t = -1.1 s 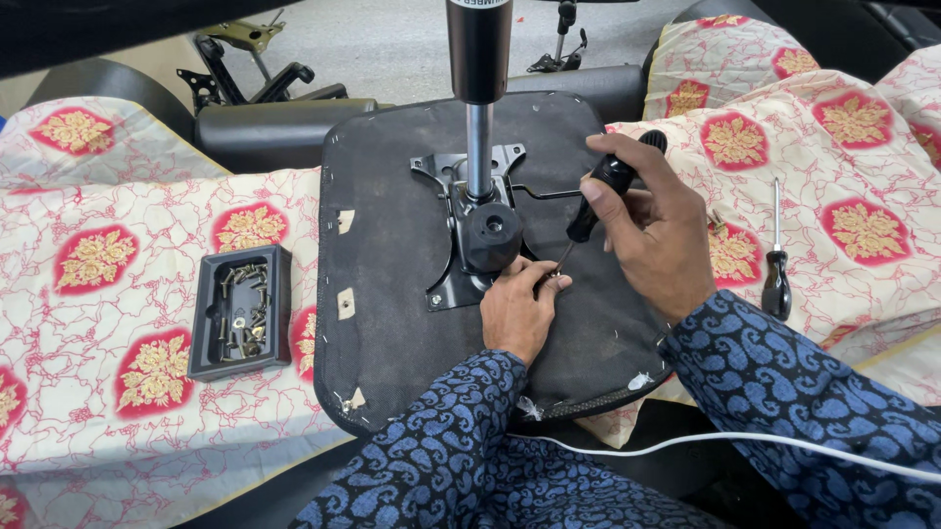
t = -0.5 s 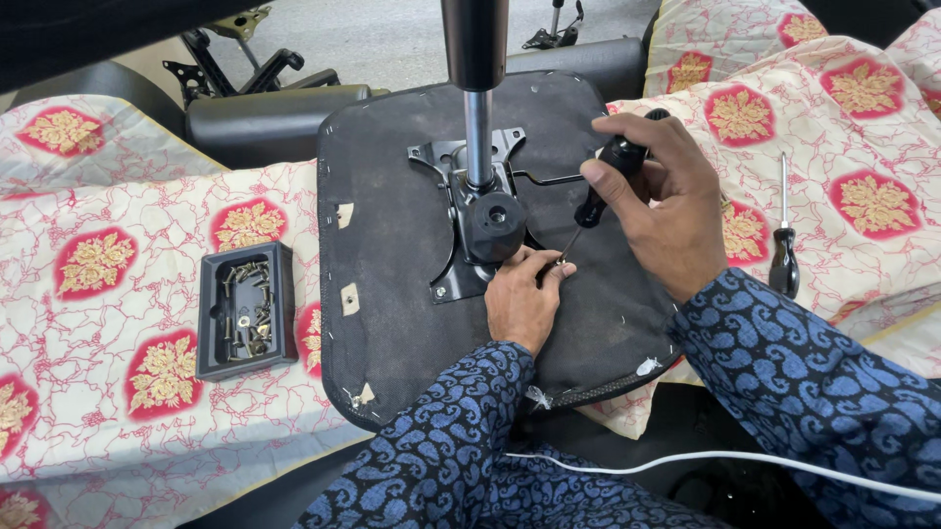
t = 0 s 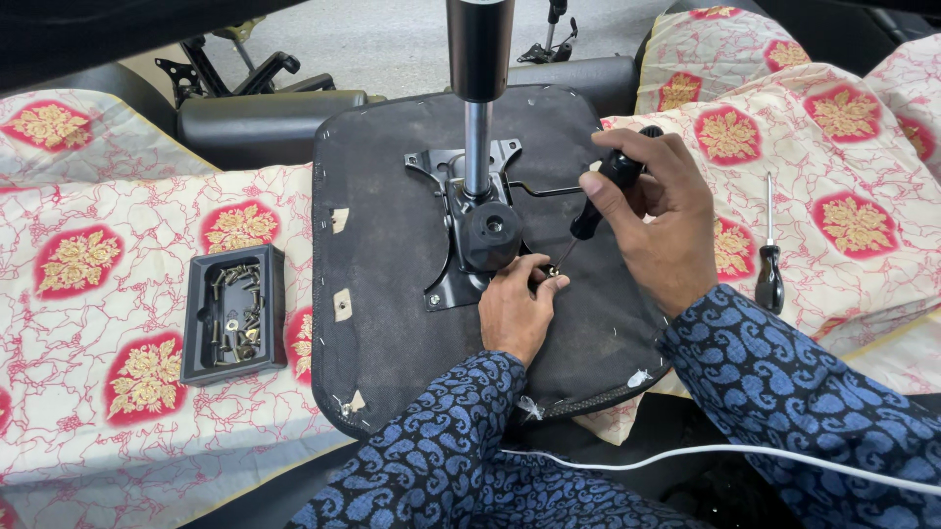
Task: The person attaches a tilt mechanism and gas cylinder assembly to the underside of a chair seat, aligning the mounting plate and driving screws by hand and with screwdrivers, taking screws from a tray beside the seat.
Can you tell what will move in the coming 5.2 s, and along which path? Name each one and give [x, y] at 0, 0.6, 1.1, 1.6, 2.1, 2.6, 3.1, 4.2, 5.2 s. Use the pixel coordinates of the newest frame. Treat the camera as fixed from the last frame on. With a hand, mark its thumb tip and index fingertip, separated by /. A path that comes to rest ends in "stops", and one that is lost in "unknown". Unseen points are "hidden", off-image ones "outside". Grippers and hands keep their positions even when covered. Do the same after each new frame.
black-handled screwdriver: [591, 213] [621, 226] [586, 266] [578, 260] stops
small metal screw: [554, 272] [551, 270] [551, 284] [380, 306] [218, 327] hidden hidden hidden hidden
small metal screw: hidden hidden hidden hidden hidden hidden hidden [543, 289] [554, 272]
left hand: [562, 278]/[545, 263] [557, 271]/[550, 268] [550, 273]/[554, 267] [481, 290]/[480, 284] [226, 325]/[217, 320] [205, 353]/[199, 339] [206, 354]/[194, 343] [542, 282]/[540, 292] [556, 281]/[547, 270]
right hand: [586, 181]/[597, 136] [624, 232]/[652, 223] [582, 298]/[599, 278] [517, 305]/[509, 285] [436, 328]/[426, 320] [425, 329]/[416, 320] [434, 325]/[424, 315] [553, 299]/[551, 276] [559, 271]/[559, 259]

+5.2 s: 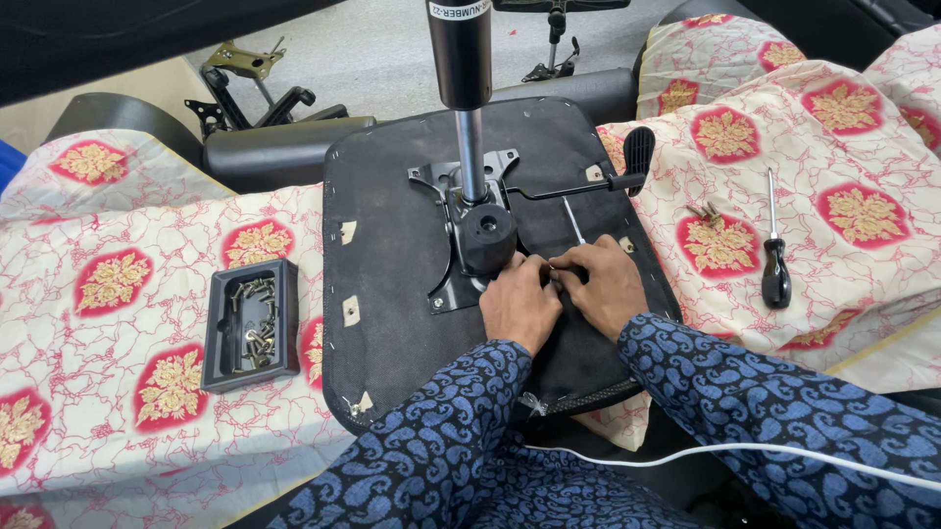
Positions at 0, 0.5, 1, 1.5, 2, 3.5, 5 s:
black-handled screwdriver: [582, 244] [589, 258] [617, 210] [594, 209] [573, 210] [576, 204] [587, 179]
left hand: [554, 284]/[545, 273] [558, 275]/[550, 275] [558, 274]/[548, 275] [558, 275]/[549, 276] [557, 276]/[550, 273] [560, 271]/[548, 268] [557, 318]/[548, 256]
right hand: [557, 274]/[557, 262] [594, 306]/[599, 260] [631, 190]/[664, 131] [600, 195]/[625, 132] [575, 195]/[583, 124] [580, 173]/[576, 124] [588, 150]/[595, 110]

